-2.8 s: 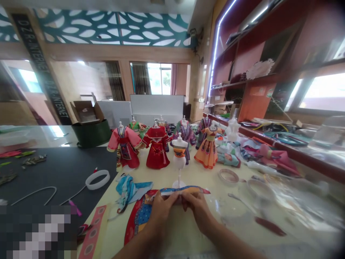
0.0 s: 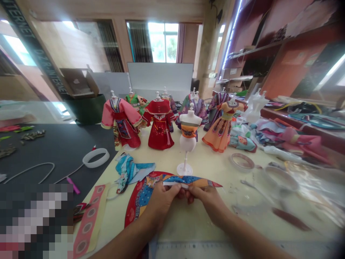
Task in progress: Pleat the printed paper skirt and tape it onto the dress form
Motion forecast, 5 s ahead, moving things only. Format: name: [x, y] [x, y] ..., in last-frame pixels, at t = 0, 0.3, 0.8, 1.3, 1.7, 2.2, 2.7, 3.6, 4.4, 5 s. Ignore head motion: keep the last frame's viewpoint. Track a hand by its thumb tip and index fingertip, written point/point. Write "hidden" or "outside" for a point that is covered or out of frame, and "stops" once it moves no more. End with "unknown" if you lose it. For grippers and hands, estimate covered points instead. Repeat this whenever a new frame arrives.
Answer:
white tape backing strip: [174, 184] [174, 183] [182, 186] hidden hidden hidden hidden hidden hidden hidden
left hand: [181, 183]/[186, 193] [180, 181]/[184, 194] [186, 198]/[190, 201] [184, 190]/[188, 192] [184, 190]/[185, 191] [183, 189]/[184, 191] [182, 190]/[184, 195] [184, 189]/[186, 191] stops
right hand: [188, 185]/[188, 196] [190, 185]/[190, 194] [191, 186]/[193, 197] [189, 187]/[188, 191] [190, 190]/[185, 186] [190, 191]/[185, 187] [188, 191]/[184, 188] [191, 191]/[184, 188] [189, 188]/[186, 190] [188, 188]/[186, 191]

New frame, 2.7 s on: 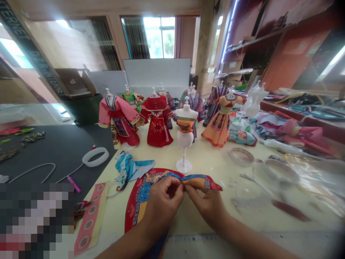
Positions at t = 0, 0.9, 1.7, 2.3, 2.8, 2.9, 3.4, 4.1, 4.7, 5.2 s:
red, blue and orange printed paper skirt: [152, 181] [152, 181] [151, 181] [152, 182] [151, 182] [151, 182] [150, 182] [150, 185] [166, 200] [159, 201]
white tape backing strip: hidden hidden hidden hidden hidden hidden hidden [182, 182] [176, 176] [160, 171]
left hand: [180, 185]/[183, 190] [183, 184]/[184, 186] [182, 182]/[184, 188] [182, 183]/[185, 188] [180, 183]/[182, 185] [179, 184]/[182, 186] [181, 185]/[183, 190] [185, 183]/[184, 189] [172, 176]/[172, 182] [149, 169]/[148, 174]
right hand: [186, 186]/[183, 183] [189, 186]/[182, 183] [187, 183]/[184, 185] [186, 183]/[184, 186] [186, 185]/[182, 182] [186, 186]/[182, 182] [186, 184]/[182, 186] [189, 183]/[184, 187] [194, 177]/[190, 179] [198, 174]/[196, 176]

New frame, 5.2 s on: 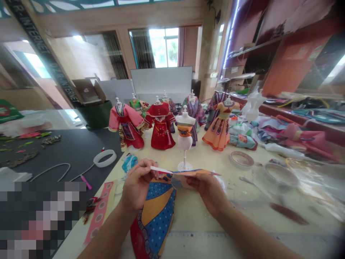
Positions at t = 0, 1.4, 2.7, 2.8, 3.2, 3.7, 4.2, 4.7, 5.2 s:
red, blue and orange printed paper skirt: [161, 198] [161, 207] [162, 217] [162, 219] [165, 216] [163, 210] [159, 209] [184, 199] [183, 189]
left hand: [152, 169]/[151, 173] [175, 257]/[176, 255] [181, 187]/[182, 189] [183, 187]/[183, 190] [189, 184]/[187, 188] [173, 168]/[170, 176] [167, 163]/[166, 170] [162, 166]/[159, 175] [168, 169]/[163, 158]
right hand: [196, 175]/[194, 177] [194, 179]/[189, 184] [192, 178]/[190, 181] [192, 179]/[189, 182] [192, 176]/[192, 178] [184, 179]/[181, 180] [174, 195]/[176, 194] [186, 177]/[186, 180] [197, 171]/[195, 173]

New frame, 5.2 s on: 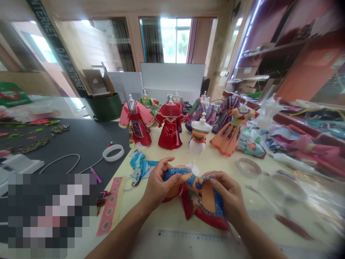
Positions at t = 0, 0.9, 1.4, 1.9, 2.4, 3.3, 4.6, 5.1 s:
red, blue and orange printed paper skirt: [194, 194] [205, 207] [204, 209] [202, 207] [196, 198] [199, 242] [193, 236] [199, 226]
left hand: [180, 173]/[174, 160] [182, 173]/[180, 163] [197, 200]/[197, 192] [195, 195]/[194, 196] [188, 179]/[185, 178] [181, 214]/[183, 208] [179, 204]/[177, 200] [181, 193]/[179, 191]
right hand: [209, 178]/[207, 179] [225, 190]/[225, 192] [222, 189]/[222, 190] [220, 185]/[220, 188] [210, 181]/[211, 182] [217, 199]/[219, 200] [210, 207]/[210, 207] [214, 196]/[214, 197]

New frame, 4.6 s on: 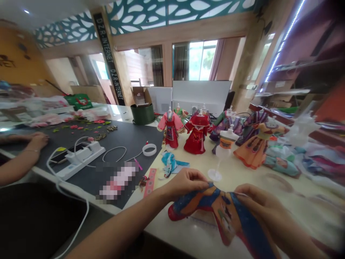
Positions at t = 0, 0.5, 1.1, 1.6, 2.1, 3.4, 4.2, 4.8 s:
red, blue and orange printed paper skirt: [221, 212] [227, 203] [226, 163] [223, 159] [225, 158] [226, 161] [225, 162] [219, 167]
small white dress form with orange bodice: [226, 145] [226, 145] [226, 145] [226, 145] [226, 145] [221, 146] [221, 147] [214, 152]
left hand: [211, 186]/[209, 185] [214, 177]/[211, 177] [216, 146]/[215, 147] [216, 141]/[215, 143] [217, 139]/[217, 140] [221, 139]/[218, 140] [221, 143]/[220, 143] [221, 144]/[222, 138]
right hand: [236, 195]/[235, 199] [240, 184]/[239, 189] [239, 149]/[239, 152] [238, 145]/[236, 147] [237, 144]/[236, 145] [233, 144]/[232, 148] [231, 146]/[230, 149] [226, 153]/[225, 154]

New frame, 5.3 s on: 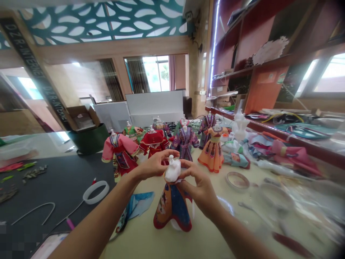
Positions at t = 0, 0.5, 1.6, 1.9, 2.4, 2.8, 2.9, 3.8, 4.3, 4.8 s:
red, blue and orange printed paper skirt: [172, 204] [172, 206] [173, 205] [174, 213] [176, 214] [177, 218] [176, 218] [178, 231] [179, 235] [182, 235]
small white dress form with orange bodice: [172, 176] [171, 177] [170, 175] [168, 179] [170, 181] [169, 183] [170, 185] [172, 189] [176, 193] [177, 193]
left hand: [176, 170]/[179, 155] [176, 172]/[181, 156] [162, 181]/[161, 171] [175, 185]/[171, 177] [172, 185]/[172, 179] [171, 187]/[170, 179] [171, 188]/[170, 180] [176, 197]/[174, 179] [176, 204]/[172, 176] [175, 199]/[171, 170]
right hand: [178, 180]/[178, 180] [176, 183]/[179, 184] [178, 181]/[180, 185] [178, 186]/[177, 191] [186, 186]/[188, 175] [180, 185]/[180, 189] [182, 184]/[183, 188] [182, 191]/[185, 194] [186, 189]/[187, 192] [187, 187]/[190, 192]

